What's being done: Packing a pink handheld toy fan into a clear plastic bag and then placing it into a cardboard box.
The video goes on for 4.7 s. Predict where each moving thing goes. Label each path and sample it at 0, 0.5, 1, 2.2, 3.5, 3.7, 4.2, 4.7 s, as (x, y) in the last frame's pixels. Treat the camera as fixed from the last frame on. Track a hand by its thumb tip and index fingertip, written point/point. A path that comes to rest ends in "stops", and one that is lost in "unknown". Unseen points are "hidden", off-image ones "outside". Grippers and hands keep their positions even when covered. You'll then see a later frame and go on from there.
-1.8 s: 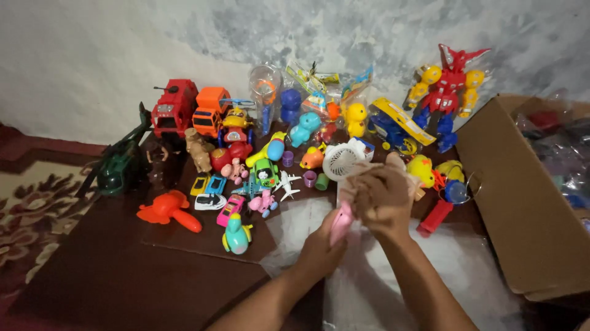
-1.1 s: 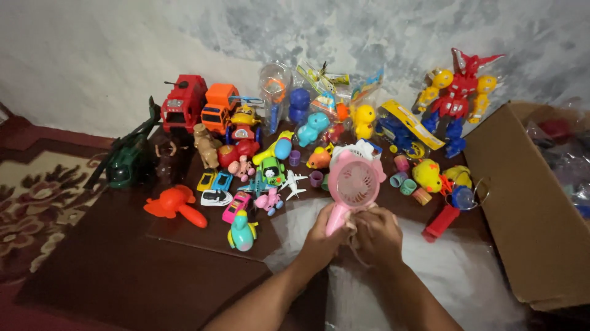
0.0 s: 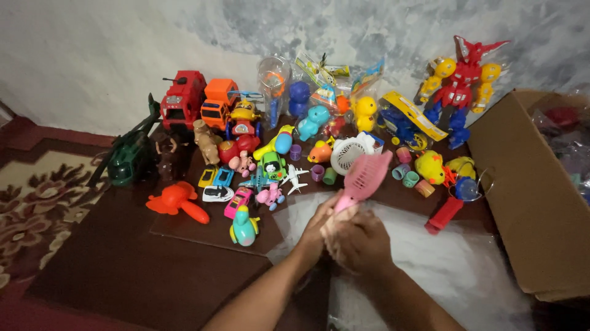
pink handheld toy fan: (360, 187) (359, 189) (345, 181) (345, 189) (367, 206) (366, 202) (352, 194) (353, 178)
beige wiping cloth: (340, 230) (356, 228) (342, 217) (375, 213) (392, 207) (396, 217) (380, 195) (355, 215)
left hand: (333, 215)/(342, 194) (340, 217)/(346, 200) (326, 207)/(338, 202) (329, 207)/(341, 215) (359, 227)/(358, 220) (354, 223)/(354, 220) (345, 213)/(350, 224) (339, 203)/(347, 206)
right hand: (335, 231)/(338, 232) (349, 221)/(351, 212) (326, 248)/(327, 238) (389, 210)/(383, 205) (388, 203)/(400, 184) (396, 199)/(395, 188) (389, 191)/(393, 175) (364, 207)/(357, 205)

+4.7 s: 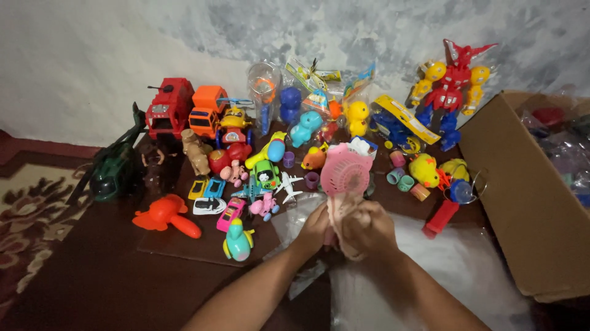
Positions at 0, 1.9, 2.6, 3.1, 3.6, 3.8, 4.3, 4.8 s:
pink handheld toy fan: (344, 184) (344, 184) (368, 180) (346, 233) (346, 228) (358, 216) (347, 224) (350, 205)
beige wiping cloth: (347, 221) (334, 214) (374, 206) (382, 201) (379, 198) stops
left hand: (330, 209)/(338, 212) (337, 230)/(330, 207) (346, 237)/(348, 228) (348, 246)/(345, 221) (347, 239)/(345, 221) (351, 240)/(348, 222) (348, 237)/(346, 220) (348, 234)/(343, 218)
right hand: (355, 212)/(348, 211) (343, 221)/(346, 218) (375, 199)/(392, 199) (374, 196)/(382, 188) (368, 197)/(368, 197) (379, 193)/(381, 186) (365, 210)/(366, 198) (384, 197)/(388, 186)

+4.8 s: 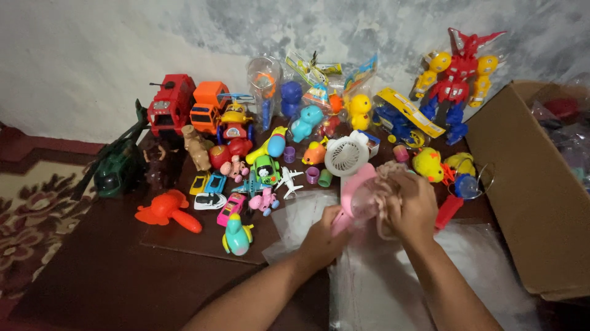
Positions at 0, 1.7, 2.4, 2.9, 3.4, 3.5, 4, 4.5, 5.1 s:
pink handheld toy fan: (355, 200) (353, 201) (351, 200) (360, 172) (354, 221) (365, 171) (358, 217) (362, 209) (344, 191)
beige wiping cloth: (388, 191) (381, 206) (380, 203) (372, 195) (382, 190) (372, 194) (382, 191) (387, 184) (374, 192)
left hand: (352, 229)/(348, 213) (349, 230)/(345, 211) (348, 229)/(342, 210) (355, 234)/(347, 215) (365, 239)/(350, 217) (359, 240)/(344, 216) (363, 246)/(358, 223) (364, 238)/(355, 217) (343, 231)/(333, 204)
right hand: (390, 192)/(395, 180) (375, 206)/(364, 205) (382, 195)/(382, 192) (338, 219)/(347, 201) (399, 185)/(396, 176) (368, 209)/(393, 189) (376, 197)/(383, 193) (392, 190)/(393, 176) (368, 198)/(372, 191)

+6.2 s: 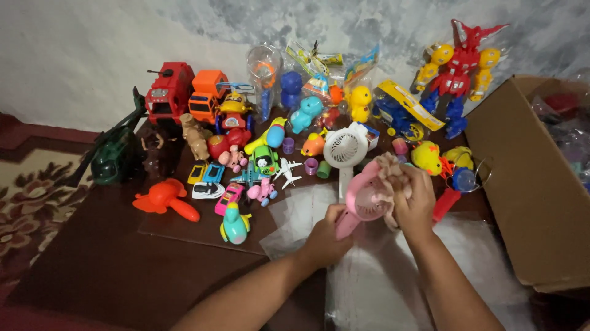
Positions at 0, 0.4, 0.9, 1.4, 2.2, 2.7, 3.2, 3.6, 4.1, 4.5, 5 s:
pink handheld toy fan: (362, 202) (344, 185) (348, 195) (340, 175) (351, 181) (350, 182) (351, 197) (353, 203) (351, 202) (358, 187) (352, 186)
beige wiping cloth: (395, 184) (374, 189) (385, 181) (354, 203) (379, 180) (376, 183) (374, 178) (380, 177) (376, 177) (392, 173) (405, 165)
left hand: (352, 237)/(351, 210) (343, 228)/(336, 200) (356, 228)/(345, 205) (343, 213)/(330, 192) (347, 203)/(348, 195) (339, 198)/(342, 191) (349, 206)/(348, 201) (350, 210)/(351, 206) (348, 211)/(350, 206) (352, 213)/(348, 201) (345, 208)/(344, 199)
right hand: (390, 179)/(399, 167) (367, 197)/(377, 183) (398, 178)/(408, 156) (362, 201)/(368, 197) (367, 191)/(381, 178) (360, 186)/(370, 183) (357, 198)/(358, 188) (361, 198)/(368, 179) (360, 192)/(366, 182) (385, 178)/(391, 173) (404, 180)/(410, 154)

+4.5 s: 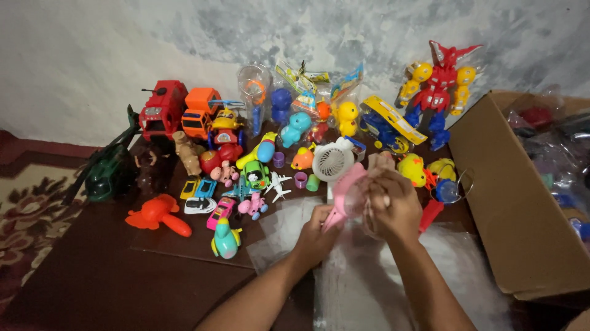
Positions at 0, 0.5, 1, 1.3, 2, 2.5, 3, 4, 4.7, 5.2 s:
pink handheld toy fan: (346, 198) (341, 196) (334, 190) (350, 198) (332, 187) (340, 181) (318, 178) (312, 178) (319, 181) (321, 183)
beige wiping cloth: (378, 184) (388, 176) (363, 202) (380, 195) (349, 220) (340, 213) (325, 215) (324, 216) (333, 217) (332, 216)
left hand: (340, 223)/(337, 211) (333, 218)/(333, 210) (329, 212)/(326, 203) (340, 221)/(338, 214) (324, 207)/(322, 200) (322, 208)/(326, 204) (304, 200)/(307, 190) (298, 196)/(305, 190) (307, 197)/(314, 190) (310, 197)/(318, 194)
right hand: (371, 188)/(376, 184) (388, 191)/(393, 166) (362, 199)/(369, 186) (381, 185)/(387, 174) (349, 205)/(356, 196) (327, 217)/(329, 199) (316, 231)/(308, 214) (316, 232)/(311, 215) (327, 222)/(330, 217) (327, 219)/(323, 206)

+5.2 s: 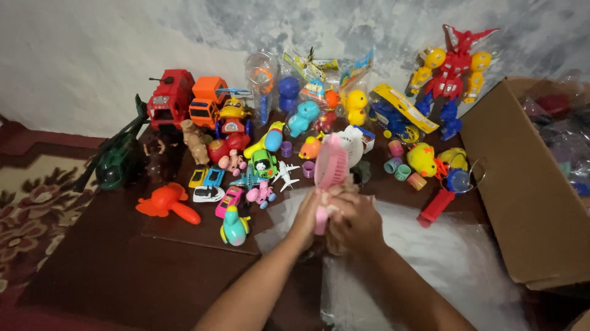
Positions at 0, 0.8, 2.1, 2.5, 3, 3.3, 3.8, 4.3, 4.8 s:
pink handheld toy fan: (328, 175) (325, 178) (362, 200) (345, 190) (354, 198) (338, 181) (353, 194) (338, 175) (336, 179)
beige wiping cloth: (339, 208) (360, 197) (391, 197) (368, 230) (392, 200) (358, 212) (384, 200) (341, 208) (348, 224)
left hand: (317, 189)/(325, 186) (321, 191)/(327, 193) (353, 221)/(349, 220) (347, 208)/(347, 206) (345, 210)/(351, 214) (328, 196)/(339, 203) (343, 206)/(351, 207) (328, 200)/(343, 194) (325, 192)/(341, 203)
right hand: (334, 211)/(330, 198) (358, 208)/(376, 187) (389, 186)/(394, 177) (377, 187)/(371, 181) (385, 179)/(397, 162) (346, 201)/(360, 196) (375, 197)/(387, 187) (328, 219)/(328, 208) (345, 209)/(350, 200)

